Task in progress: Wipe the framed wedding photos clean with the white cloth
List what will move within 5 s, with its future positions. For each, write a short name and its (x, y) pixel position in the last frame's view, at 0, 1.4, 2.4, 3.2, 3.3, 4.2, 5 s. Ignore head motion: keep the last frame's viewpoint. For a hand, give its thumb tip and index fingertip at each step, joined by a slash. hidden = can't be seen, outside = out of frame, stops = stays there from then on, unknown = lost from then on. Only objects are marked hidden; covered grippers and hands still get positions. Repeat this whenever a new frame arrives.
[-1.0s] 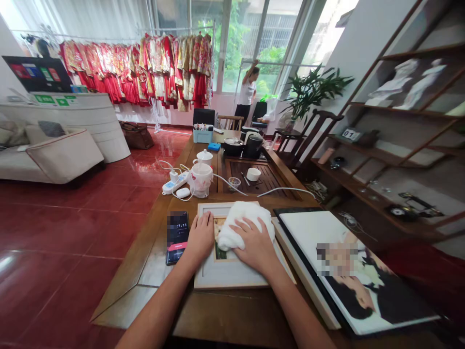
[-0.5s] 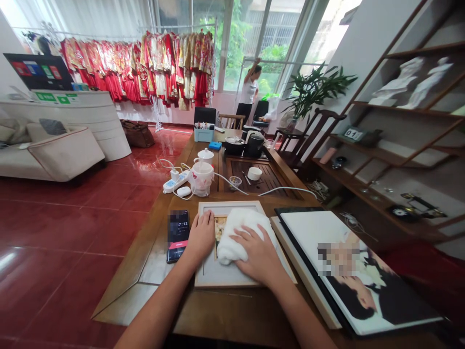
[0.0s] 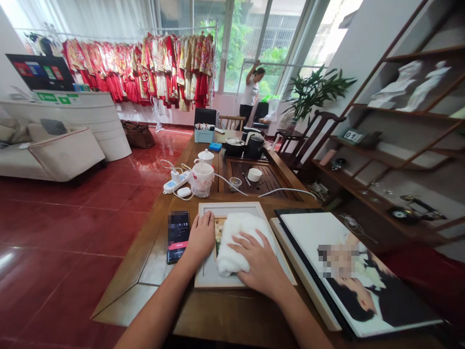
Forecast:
white cloth: (243, 242) (241, 239) (244, 228) (253, 238) (253, 235) (253, 209) (254, 210)
right hand: (238, 270)/(227, 247) (236, 264)/(224, 243) (233, 250)/(227, 231) (244, 260)/(234, 242) (247, 256)/(235, 237) (248, 226)/(239, 213) (246, 229)/(237, 216)

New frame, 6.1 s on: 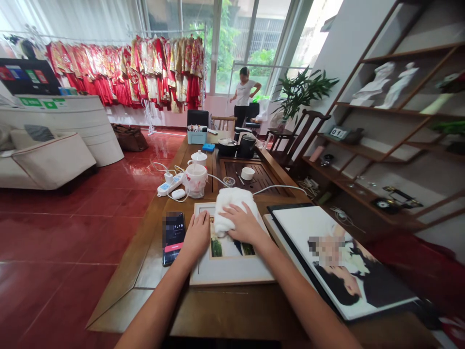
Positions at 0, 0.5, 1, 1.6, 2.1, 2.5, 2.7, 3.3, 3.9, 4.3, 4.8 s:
white cloth: (235, 210) (249, 209) (226, 210) (227, 211) (249, 208) (226, 210) (232, 210) (251, 220) (253, 224) (253, 221) (254, 225)
right hand: (228, 231)/(218, 216) (243, 228)/(235, 215) (220, 232)/(211, 217) (222, 232)/(213, 217) (243, 226)/(235, 214) (220, 232)/(212, 216) (229, 232)/(218, 217) (245, 239)/(236, 224) (247, 242)/(238, 227) stops

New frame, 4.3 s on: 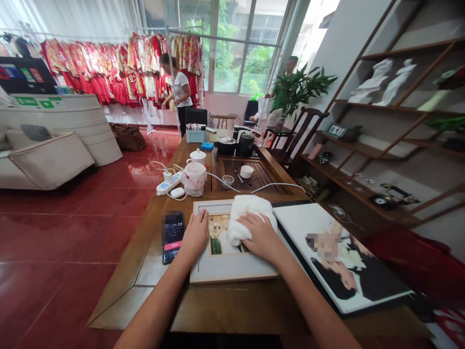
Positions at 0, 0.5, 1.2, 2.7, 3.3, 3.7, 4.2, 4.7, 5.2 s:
white cloth: (251, 219) (252, 222) (259, 238) (243, 243) (227, 247) (254, 244) (227, 248) (257, 246) (227, 249)
right hand: (245, 239)/(237, 224) (245, 241)/(237, 226) (254, 261)/(242, 242) (235, 271)/(224, 250) (216, 277)/(208, 253) (246, 272)/(234, 252) (216, 280)/(209, 256) (250, 272)/(240, 253) (215, 279)/(210, 256)

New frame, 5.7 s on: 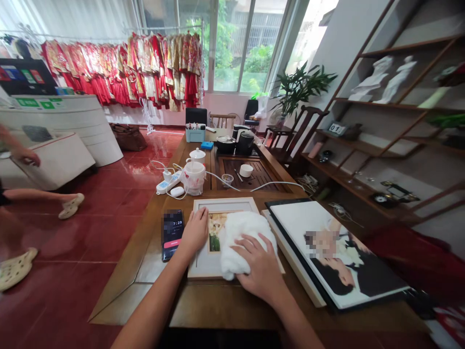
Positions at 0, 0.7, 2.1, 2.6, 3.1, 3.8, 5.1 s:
white cloth: (248, 243) (254, 243) (304, 213) (302, 220) stops
white wood-framed wedding photo with black back: (230, 237) (230, 237) (230, 237) (230, 237) (231, 236) (230, 236) (224, 228)
left hand: (205, 223)/(209, 210) (205, 223)/(209, 210) (203, 222)/(208, 211) (202, 222)/(206, 211) (198, 223)/(202, 208) (198, 222)/(199, 206) (188, 211)/(171, 193)
right hand: (240, 270)/(229, 251) (250, 271)/(238, 251) (294, 233)/(284, 213) (275, 241)/(271, 214) (264, 242)/(262, 231) (264, 240)/(260, 226) (263, 233)/(264, 219)

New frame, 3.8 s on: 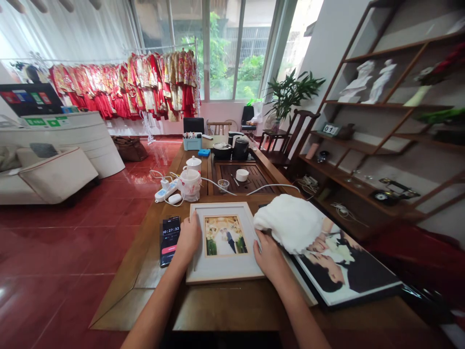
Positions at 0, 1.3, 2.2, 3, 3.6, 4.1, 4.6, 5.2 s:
white wood-framed wedding photo with black back: (226, 239) (217, 231) (233, 264) (230, 262) (231, 261) (231, 262) (230, 264) (229, 258)
left hand: (194, 227)/(195, 211) (182, 216)/(166, 200) (170, 268)/(179, 253) (175, 269)/(184, 262) (178, 269)/(186, 262) (181, 271)/(188, 263) (181, 270)/(191, 264) (185, 275)/(195, 263)
right hand: (258, 242)/(254, 228) (254, 234)/(256, 221) (281, 255)/(272, 242) (270, 253)/(262, 240) (268, 255)/(263, 243) (267, 255)/(262, 243) (286, 306)/(274, 279) (288, 302)/(269, 280)

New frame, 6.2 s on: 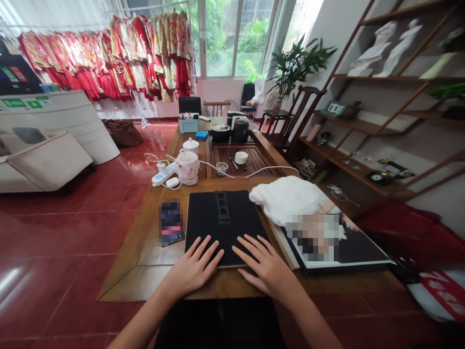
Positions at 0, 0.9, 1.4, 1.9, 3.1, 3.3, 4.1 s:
left hand: (215, 269)/(225, 254) (215, 264)/(224, 250) (207, 268)/(205, 237) (206, 266)/(210, 247) (217, 227)/(218, 213) (217, 217)/(216, 203) (214, 217)/(214, 203)
right hand: (246, 269)/(233, 250) (239, 263)/(229, 251) (238, 264)/(229, 251) (238, 265)/(229, 252) (266, 223)/(264, 197) (270, 217)/(273, 187) (275, 206)/(270, 187)

